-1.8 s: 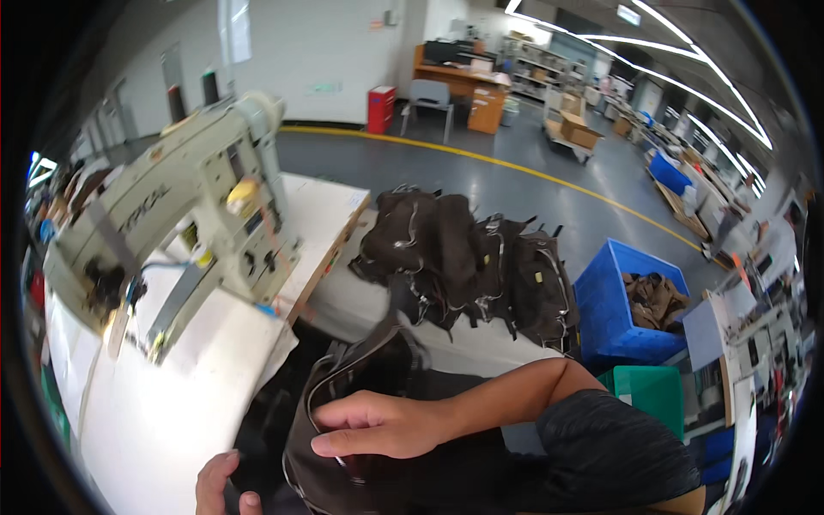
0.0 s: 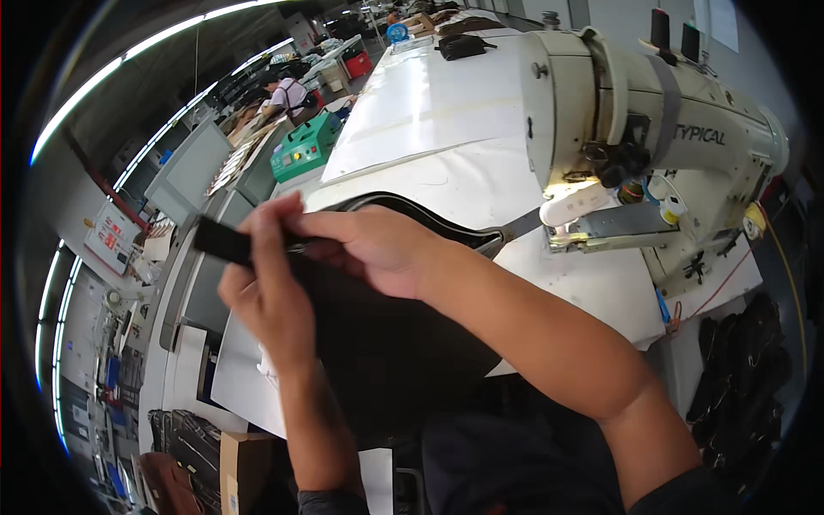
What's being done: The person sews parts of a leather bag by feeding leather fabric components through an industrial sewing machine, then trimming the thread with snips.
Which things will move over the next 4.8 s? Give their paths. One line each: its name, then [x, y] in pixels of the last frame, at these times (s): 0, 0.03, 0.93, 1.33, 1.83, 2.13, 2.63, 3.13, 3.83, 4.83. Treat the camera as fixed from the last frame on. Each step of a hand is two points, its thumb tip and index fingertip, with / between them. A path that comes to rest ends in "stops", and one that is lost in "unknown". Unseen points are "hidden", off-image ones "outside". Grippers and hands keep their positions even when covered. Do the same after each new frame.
dark brown zippered bag: [386, 328] [390, 324] [499, 278] [513, 289] [531, 277] [542, 282] [563, 280] [562, 280] [577, 280] [576, 276]
left hand: [243, 226]/[278, 208] [269, 221]/[300, 207] [424, 223]/[464, 221] [451, 225]/[484, 222] [489, 202]/[507, 203] [506, 206]/[516, 210] [513, 216]/[531, 203] [518, 215]/[536, 213] [532, 228]/[531, 223] [533, 235]/[535, 226]
right hand: [291, 214]/[285, 227] [309, 218]/[303, 233] [475, 246]/[475, 266] [513, 276]/[520, 267] [544, 260]/[553, 263] [559, 258]/[566, 264] [577, 257]/[584, 259] [577, 247]/[587, 257] [570, 232]/[575, 230] [567, 232]/[567, 230]

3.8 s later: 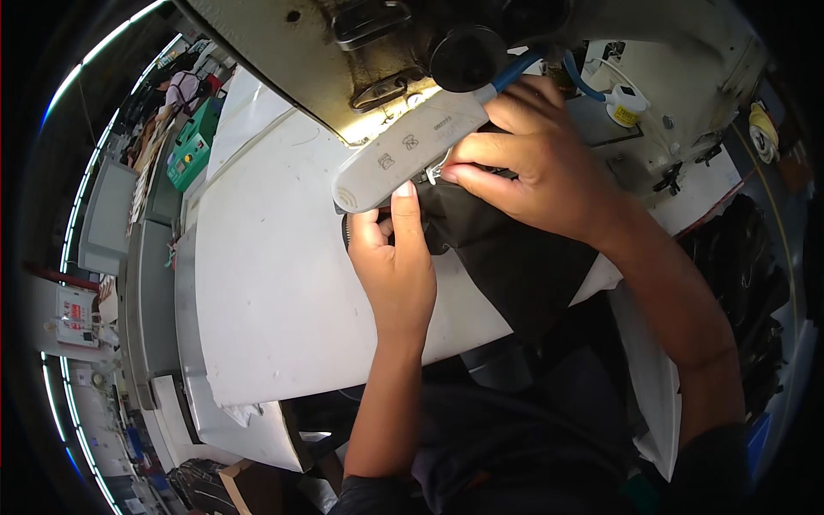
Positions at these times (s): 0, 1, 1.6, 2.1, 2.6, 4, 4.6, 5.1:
dark brown zippered bag: [489, 238] [486, 233] [493, 238] [491, 242] [495, 240] [473, 244] [472, 242] [484, 250]
left hand: [398, 180]/[404, 167] [406, 187]/[410, 170] [403, 187]/[406, 168] [402, 183]/[402, 162] [399, 184]/[403, 165] [403, 184]/[429, 193] [395, 185]/[421, 185] [399, 185]/[418, 169]
right hand: [459, 170]/[467, 164] [456, 170]/[455, 168] [454, 172]/[454, 167] [453, 171]/[453, 173] [450, 168]/[451, 168] [466, 196]/[486, 185] [459, 188]/[477, 185] [454, 173]/[477, 179]

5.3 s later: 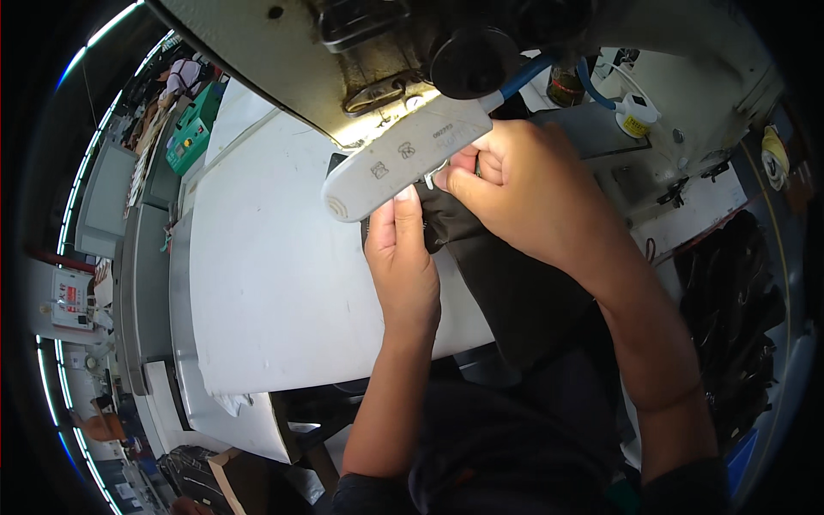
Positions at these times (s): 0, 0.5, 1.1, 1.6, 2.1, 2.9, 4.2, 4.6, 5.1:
dark brown zippered bag: [483, 251] [493, 252] [492, 243] [491, 241] [487, 252] [497, 273] [495, 238] [497, 239] [494, 245]
left hand: [395, 186]/[413, 164] [402, 186]/[416, 161] [399, 184]/[415, 162] [398, 182]/[418, 163] [396, 180]/[419, 161] [394, 186]/[412, 175] [402, 175]/[426, 206] unknown
right hand: [451, 174]/[482, 181] [456, 173]/[468, 169] [443, 170]/[467, 168] [445, 175]/[466, 167] [441, 168]/[469, 160] [438, 165]/[465, 173] [450, 167]/[487, 180] [448, 167]/[484, 179] [447, 167]/[474, 176]

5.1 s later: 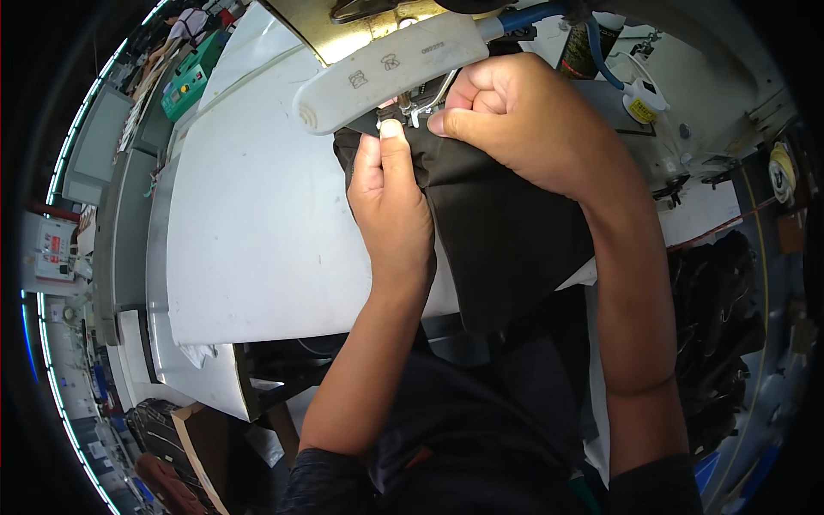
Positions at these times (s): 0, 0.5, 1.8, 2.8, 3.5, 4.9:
dark brown zippered bag: [479, 206] [476, 209] [393, 229] [435, 192] [350, 217] [364, 212]
left hand: [388, 123]/[414, 142] [385, 128]/[412, 127] [369, 100]/[388, 88] [402, 193]/[392, 143] [314, 129]/[355, 109] [366, 133]/[381, 99]
right hand: [439, 119]/[467, 131] [439, 117]/[466, 128] [408, 185]/[420, 229] [438, 184]/[408, 199] [378, 140]/[360, 185] [405, 135]/[388, 196]

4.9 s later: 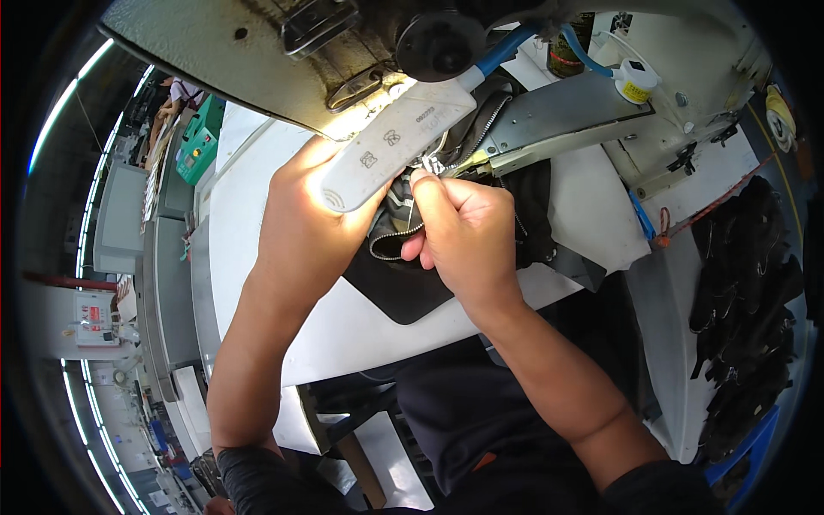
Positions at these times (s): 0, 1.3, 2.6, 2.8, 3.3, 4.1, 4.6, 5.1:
dark brown zippered bag: [399, 251] [345, 248] [342, 242] [344, 237] [454, 260] [470, 259] [475, 259] [470, 246]
left hand: [384, 179]/[390, 143] [427, 230]/[432, 177] [420, 225]/[431, 179] [428, 226]/[434, 180] [418, 219]/[424, 179] [432, 228]/[434, 185] [433, 224]/[423, 176] [428, 216]/[425, 179]
right hand: [420, 172]/[418, 232] [424, 200]/[414, 221] [428, 199]/[424, 213] [430, 200]/[427, 213] [426, 199]/[421, 220] [436, 201]/[435, 221] [433, 196]/[431, 221] [449, 158]/[439, 219]

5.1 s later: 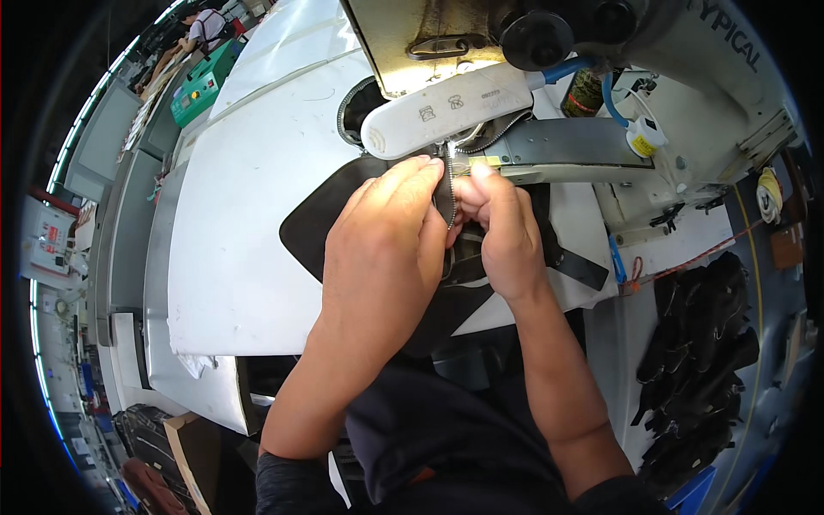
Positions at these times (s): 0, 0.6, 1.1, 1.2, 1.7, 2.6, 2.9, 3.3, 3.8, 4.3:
dark brown zippered bag: [461, 245] [450, 254] [462, 269] [465, 270] [469, 287] [440, 245] [434, 239] [446, 231] [428, 294] [416, 294]
left hand: [428, 205]/[435, 168] [426, 202]/[432, 169] [439, 208]/[438, 172] [442, 210]/[439, 172] [448, 211]/[441, 170] [432, 291]/[436, 282] [437, 290]/[438, 280] [443, 285]/[452, 267] [455, 256]/[459, 243] [456, 257]/[455, 249]
right hand: [465, 155]/[435, 212] [445, 184]/[432, 199] [447, 189]/[432, 186] [446, 188]/[432, 183] [438, 229]/[435, 219] [461, 300]/[462, 278] [470, 300]/[466, 280] [459, 304]/[464, 283] [472, 294]/[477, 284] [459, 285]/[475, 277]

